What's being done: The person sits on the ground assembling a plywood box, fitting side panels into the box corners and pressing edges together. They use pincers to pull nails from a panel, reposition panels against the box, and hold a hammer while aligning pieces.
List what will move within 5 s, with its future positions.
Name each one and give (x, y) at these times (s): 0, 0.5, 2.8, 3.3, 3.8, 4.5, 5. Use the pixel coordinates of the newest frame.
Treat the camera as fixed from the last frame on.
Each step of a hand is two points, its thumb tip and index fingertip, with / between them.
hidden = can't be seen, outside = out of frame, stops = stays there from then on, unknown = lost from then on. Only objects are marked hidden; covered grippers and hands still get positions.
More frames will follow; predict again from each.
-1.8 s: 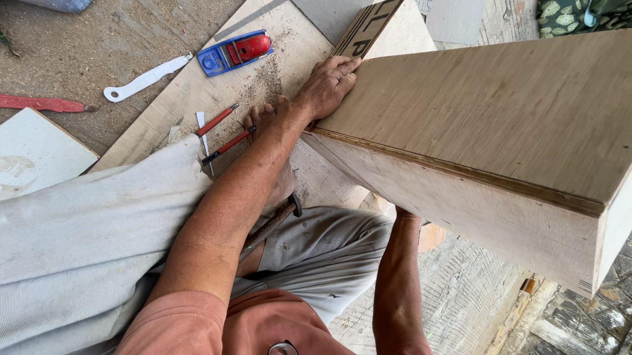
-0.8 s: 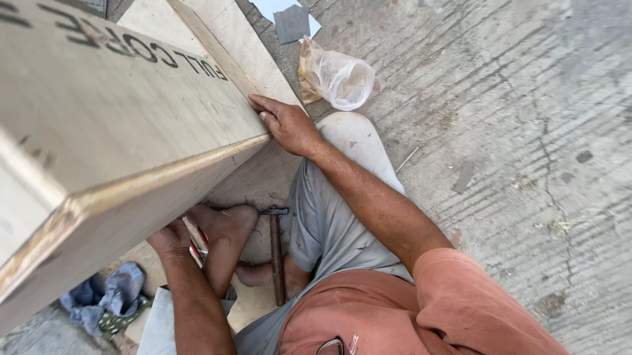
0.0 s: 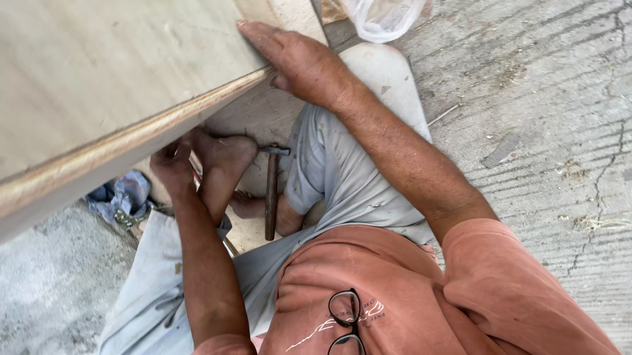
tall plywood box marked FULL CORE: (99, 89) (99, 115) (288, 9) (285, 9) (271, 37) (247, 58) (258, 35)
right hand: (278, 71)/(242, 18) (273, 72)/(254, 13) (300, 23)/(297, 6) (302, 22)/(301, 8) (306, 23)/(302, 6) (305, 24)/(303, 11) (302, 25)/(303, 12)

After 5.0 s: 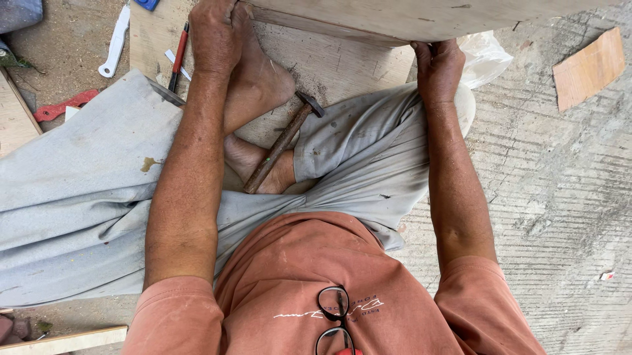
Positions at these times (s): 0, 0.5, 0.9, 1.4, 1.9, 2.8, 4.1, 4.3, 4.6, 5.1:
tall plywood box marked FULL CORE: (405, 16) (401, 5) outside outside outside outside outside outside outside outside
low plywood box marked PANEL: (326, 30) (326, 30) (326, 30) (326, 30) (326, 30) outside outside outside outside outside
left hand: outside outside (249, 15)/(244, 6) (236, 16)/(231, 13) (242, 18)/(245, 6) outside outside outside outside outside
right hand: (416, 39)/(426, 33) (413, 37)/(425, 26) (402, 50)/(418, 32) (398, 46)/(405, 39) (397, 35)/(405, 27) (428, 8)/outside (554, 16)/outside (549, 22)/outside (551, 3)/outside (540, 19)/outside

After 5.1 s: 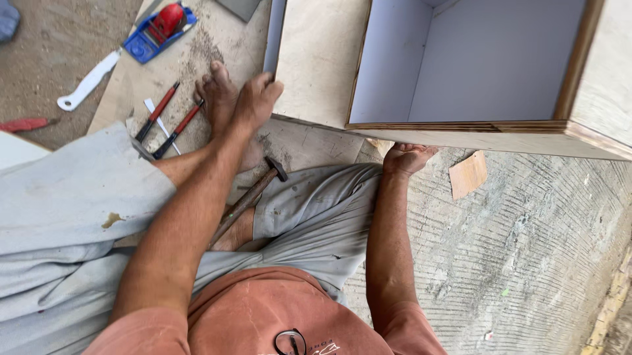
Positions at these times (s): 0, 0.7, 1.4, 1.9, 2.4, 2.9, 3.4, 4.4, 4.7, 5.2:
tall plywood box marked FULL CORE: (484, 74) (480, 104) (417, 99) (425, 81) (455, 53) (476, 34) (475, 32) (476, 39) (478, 36) (488, 34)
low plywood box marked PANEL: (316, 64) (327, 91) (304, 100) (309, 100) (298, 80) stops
left hand: (285, 74)/(277, 78) (306, 84)/(303, 94) (314, 163)/(309, 165) (288, 146)/(285, 149) (304, 28)/(302, 1) (308, 24)/outside (315, 18)/outside (312, 24)/outside (314, 22)/outside outside
right hand: (443, 143)/(435, 124) (440, 117)/(443, 108) (415, 73)/(409, 72) (412, 79)/(410, 81) (402, 117)/(398, 113) (407, 122)/(405, 118) (408, 124)/(405, 122) stops

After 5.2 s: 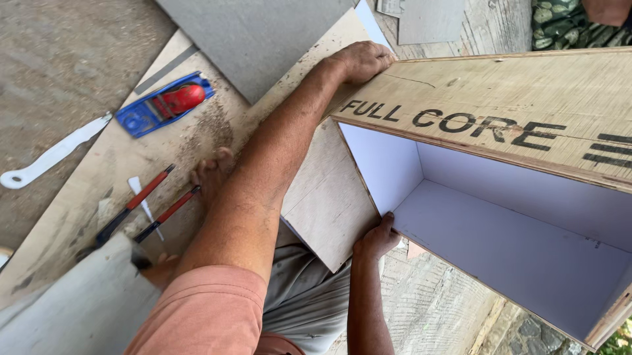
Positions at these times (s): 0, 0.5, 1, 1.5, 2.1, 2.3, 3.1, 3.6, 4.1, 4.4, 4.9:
tall plywood box marked FULL CORE: (484, 173) (478, 176) (478, 179) (481, 179) (472, 177) (477, 178) (473, 180) (469, 177) (420, 182) (378, 118) (389, 106)
left hand: (392, 60)/(390, 63) (394, 60)/(393, 68) (397, 57)/(396, 65) (399, 55)/(399, 62) (396, 57)/(396, 72) (394, 58)/(396, 72) (388, 55)/(386, 73) (383, 58)/(377, 72) (298, 128)/(312, 106) (321, 182)/(324, 177) (342, 212)/(341, 192)
right hand: (392, 215)/(387, 211) (354, 244)/(379, 239) (342, 158)/(354, 143) (347, 157)/(354, 144) (345, 157)/(353, 146) (345, 158)/(354, 145) (344, 158)/(352, 145) (343, 157)/(352, 144) (325, 147)/(335, 132) (318, 224)/(319, 213) (410, 164)/(416, 151)

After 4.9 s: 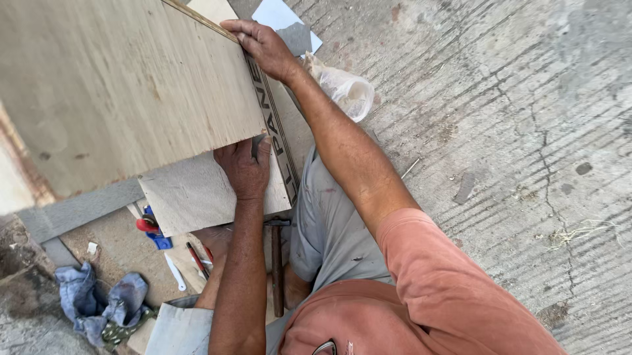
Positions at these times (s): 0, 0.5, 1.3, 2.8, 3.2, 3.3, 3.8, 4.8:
tall plywood box marked FULL CORE: (118, 94) (127, 109) (130, 112) (134, 117) (131, 120) (134, 117) (154, 70) (64, 24)
left hand: (271, 138)/(253, 128) (266, 142)/(253, 138) (269, 140)/(251, 138) (273, 138)/(259, 138) (274, 137)/(259, 137) (276, 135)/(261, 136) (104, 185)/(113, 180) (111, 76)/(118, 42)
right hand: (230, 24)/(215, 9) (237, 32)/(215, 22) (234, 27)/(216, 22) (234, 26)/(228, 31) (229, 33)/(224, 34) (233, 30)/(226, 32) (240, 15)/(229, 12) (272, 26)/(275, 21)

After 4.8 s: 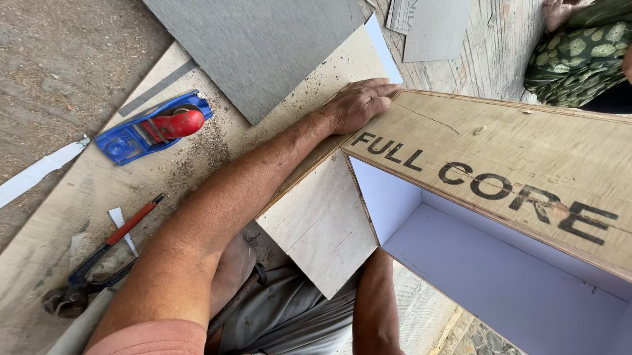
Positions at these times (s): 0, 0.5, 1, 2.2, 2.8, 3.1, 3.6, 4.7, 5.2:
tall plywood box marked FULL CORE: (504, 212) (497, 210) (474, 222) (399, 210) (389, 210) (391, 212) (383, 214) (390, 191) (386, 189)
left hand: (392, 101)/(397, 84) (405, 110)/(405, 87) (404, 87)/(404, 92) (356, 68)/(355, 74) (351, 67)/(350, 74) (351, 68)/(350, 75) (348, 68)/(347, 75) (375, 76)/(372, 83) (358, 71)/(356, 77)
right hand: (395, 199)/(387, 187) (392, 194)/(383, 182) (399, 183)/(390, 169) (396, 198)/(389, 184) (389, 199)/(382, 185) (387, 198)/(380, 185) (383, 197)/(376, 183) (391, 202)/(384, 189) (386, 202)/(379, 189)

